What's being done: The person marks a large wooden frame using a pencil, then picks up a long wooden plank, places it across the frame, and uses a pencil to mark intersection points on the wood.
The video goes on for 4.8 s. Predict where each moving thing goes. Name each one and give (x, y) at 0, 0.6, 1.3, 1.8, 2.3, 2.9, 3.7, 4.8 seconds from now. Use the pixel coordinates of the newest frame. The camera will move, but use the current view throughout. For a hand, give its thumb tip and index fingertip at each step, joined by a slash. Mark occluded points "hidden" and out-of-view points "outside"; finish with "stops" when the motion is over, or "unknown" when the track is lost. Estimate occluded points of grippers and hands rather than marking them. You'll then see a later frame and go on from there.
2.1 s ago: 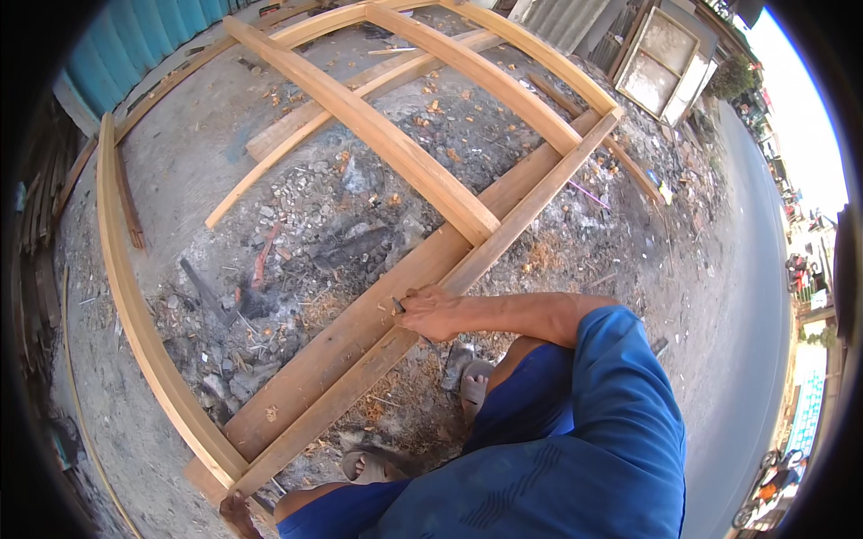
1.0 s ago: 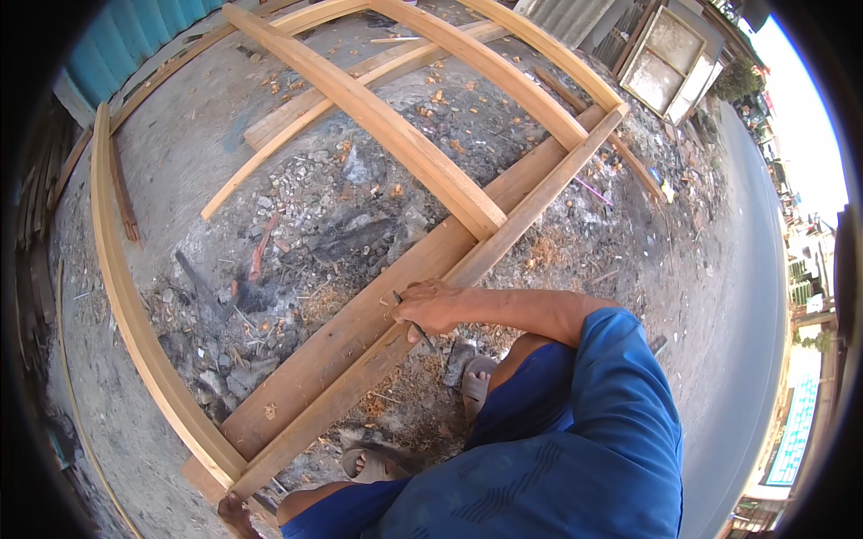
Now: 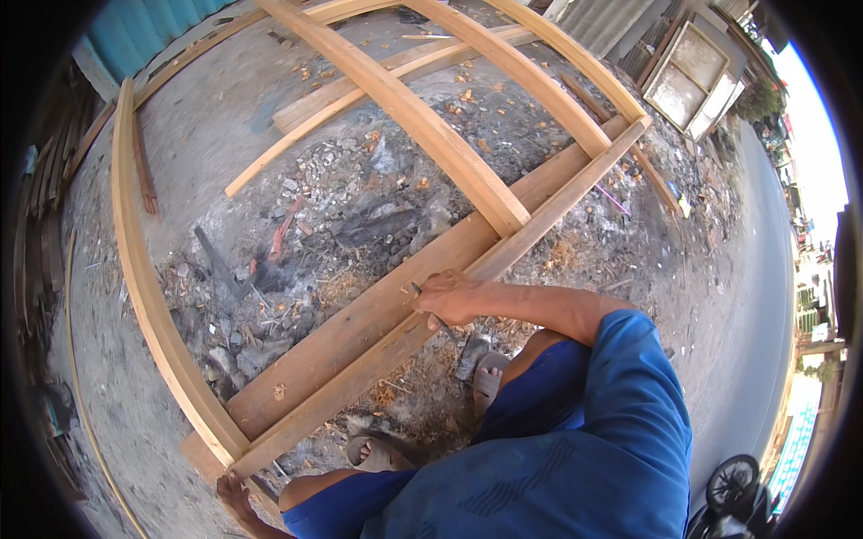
long thin wooden plank: (476, 274) (468, 278) (418, 329) (414, 338) (422, 325) (434, 331) (418, 343) (413, 347)
dark pencil: (433, 313) (433, 307) (442, 308) (457, 296) (468, 274) (459, 292) (451, 302) (429, 310)
left hand: (228, 471)/(233, 479) (234, 471)/(236, 476) (241, 473)/(242, 476) (237, 475)/(240, 479) (319, 437)/(276, 402) (330, 436)/(303, 414) stops
right hand: (431, 328)/(435, 312) (440, 332)/(426, 309) (441, 328)/(429, 310) (446, 313)/(447, 298) (450, 287)/(450, 281) (443, 311)/(444, 306) (428, 311)/(435, 305) (416, 312)/(420, 315)

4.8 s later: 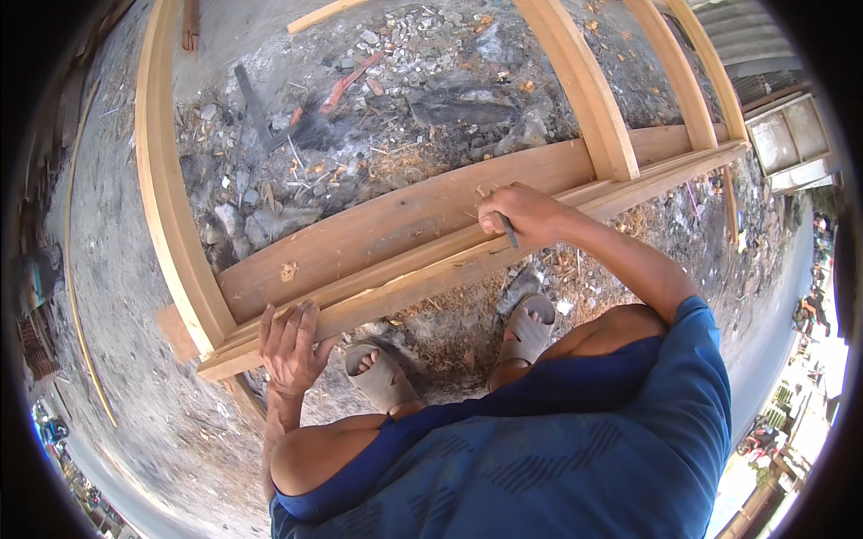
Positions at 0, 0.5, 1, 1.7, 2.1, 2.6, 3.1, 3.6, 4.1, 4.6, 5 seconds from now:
long thin wooden plank: (475, 263) (508, 232) (569, 206) (563, 212) (564, 209) (564, 206) (438, 255) (423, 258) (429, 231) (617, 113) (644, 98)
dark pencil: (506, 225) (625, 147) (654, 179) (648, 183) (645, 181) (655, 174) hidden hidden hidden hidden (729, 171)
left hand: (337, 335)/(312, 303) (332, 331)/(308, 293) (322, 316)/(310, 283) (332, 324)/(321, 283) (329, 320)/(314, 289) (336, 316)/(326, 291) (298, 331)/(257, 299) (234, 352)/(202, 345) (222, 337)/(197, 324) unknown
right hand: (490, 222)/(492, 226) (608, 133)/(611, 125) (650, 175)/(654, 174) (641, 179)/(656, 189) (633, 172)/(639, 186) (647, 161)/(643, 171) (654, 160)/(649, 167) (661, 163)/(654, 169) (662, 159)/(648, 161) (738, 158)/(728, 144) (722, 158)/(719, 153)

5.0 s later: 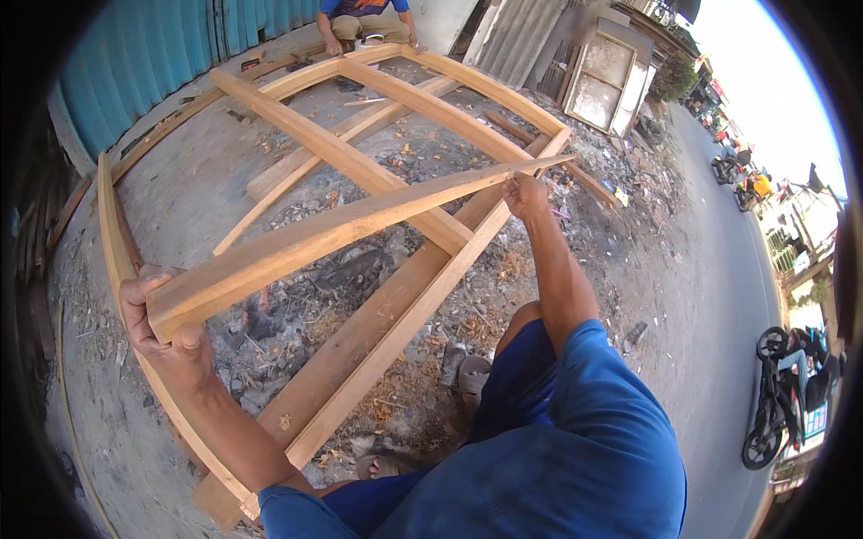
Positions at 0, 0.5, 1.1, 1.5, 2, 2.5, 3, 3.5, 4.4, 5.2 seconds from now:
long thin wooden plank: (391, 209) (385, 206) (402, 228) (398, 228) (378, 262) (372, 322) (371, 348) (365, 350) (378, 338) (386, 328)
dark pencil: (526, 174) (520, 170) (512, 178) (495, 183) (471, 191) (410, 251) (377, 335) (377, 335) (339, 310) (368, 293)
left hand: (193, 346)/(159, 278) (175, 325)/(148, 274) (200, 394)/(181, 336) (202, 364)/(199, 339) (218, 399)/(218, 376) (277, 445)/(262, 433) (288, 457)/(273, 445) stops
right hand: (515, 172)/(511, 171) (505, 169)/(500, 170) (495, 170)/(491, 173) (489, 168)/(485, 169) (456, 189)/(456, 197) (410, 252)/(407, 245) (373, 336)/(370, 337) (369, 335)/(369, 332) (335, 314)/(344, 308) (357, 301)/(360, 299)

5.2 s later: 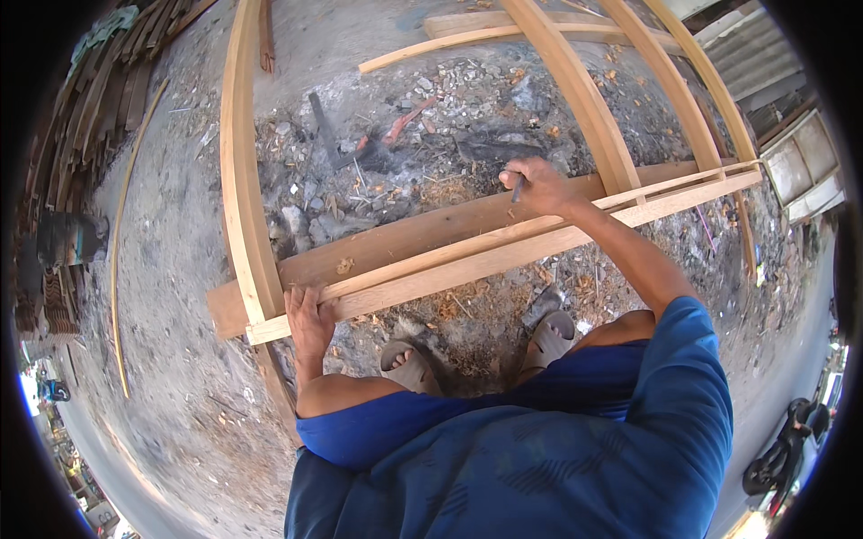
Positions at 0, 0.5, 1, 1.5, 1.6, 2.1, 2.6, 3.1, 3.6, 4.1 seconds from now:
long thin wooden plank: (512, 233) (513, 231) (517, 206) (541, 196) (543, 191) (579, 194) (572, 204) (556, 193) (448, 224) (432, 248)
dark pencil: (518, 187) (506, 230) (563, 199) (559, 194) (558, 192) (671, 183) (657, 174) (631, 180) (590, 196) (585, 211)
left hand: (328, 304)/(321, 285) (328, 303)/(319, 284) (313, 265)/(310, 268) (312, 274)/(306, 265) (311, 272)/(306, 264) (318, 259)/(320, 272) (327, 282)/(318, 271) (283, 295)/(267, 272) (243, 303)/(243, 297) (257, 301)/(255, 298)
right hand: (502, 187)/(506, 188) (496, 212)/(501, 212) (552, 209)/(551, 188) (550, 204)/(546, 178) (552, 201)/(550, 175) (657, 176)/(667, 187) (641, 180)/(646, 183) (623, 184)/(630, 191) (592, 197)/(581, 172) (597, 201)/(579, 187)

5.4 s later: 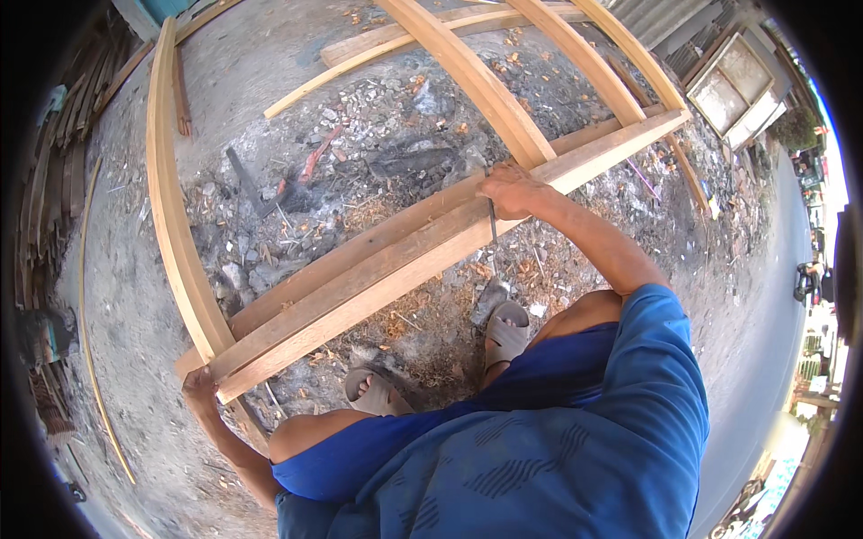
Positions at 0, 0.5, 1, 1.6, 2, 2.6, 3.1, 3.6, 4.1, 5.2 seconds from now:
long thin wooden plank: (452, 225) (462, 210) (453, 213) (351, 282) (350, 283) (346, 285) (333, 289) (334, 292) (344, 289) (499, 196)
dark pencil: (492, 216) (491, 207) (494, 206) (501, 208) (501, 207) (505, 203) (489, 212) (482, 215) (474, 224) (571, 167)
left hand: (203, 367)/(205, 370) (201, 368)/(204, 369) (204, 373)/(206, 375) (217, 369)/(217, 366) (216, 368)/(218, 367) (216, 365)/(222, 368) (220, 363)/(221, 364) (221, 363)/(221, 363) (214, 365)/(217, 364) (376, 288)/(353, 260)
right hand: (496, 203)/(486, 198) (500, 200)/(488, 191) (500, 193)/(489, 186) (499, 210)/(482, 186) (502, 207)/(485, 184) (504, 206)/(487, 184) (483, 217)/(469, 192) (476, 217)/(462, 197) (469, 230)/(452, 209) (578, 170)/(566, 146)

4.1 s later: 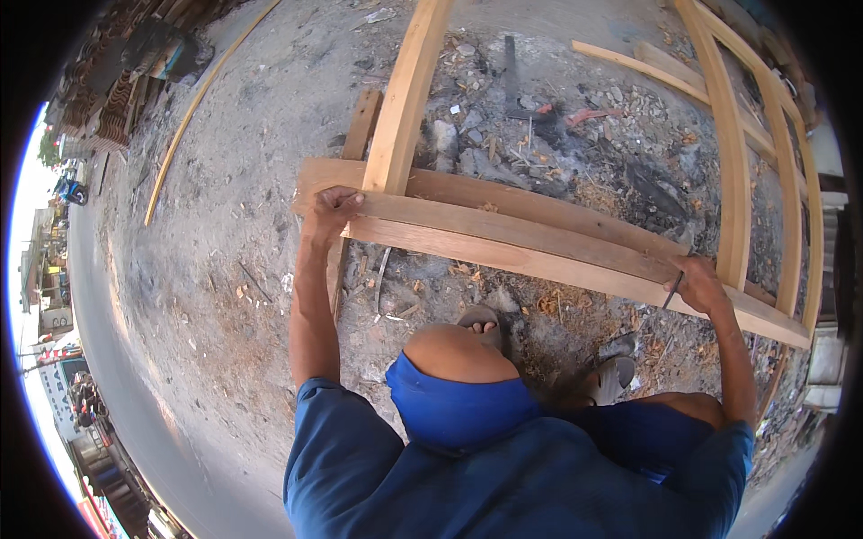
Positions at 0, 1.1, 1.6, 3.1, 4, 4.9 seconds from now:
long thin wooden plank: (560, 243) (697, 282) (700, 278) (651, 273) (605, 236) (536, 234)
dark pencil: (674, 287) (740, 306) (732, 297) (677, 263) (685, 223) (551, 257)
left hand: (359, 196)/(360, 196) (577, 265)/(575, 226) (567, 258)/(568, 220) (573, 271)/(565, 236) (529, 201)/(528, 160) (390, 222)/(377, 200)
right hand: (668, 287)/(668, 261) (741, 313)/(748, 289) (737, 300)/(737, 281) (679, 255)/(678, 240) (681, 219)/(683, 197) (541, 237)/(540, 202)

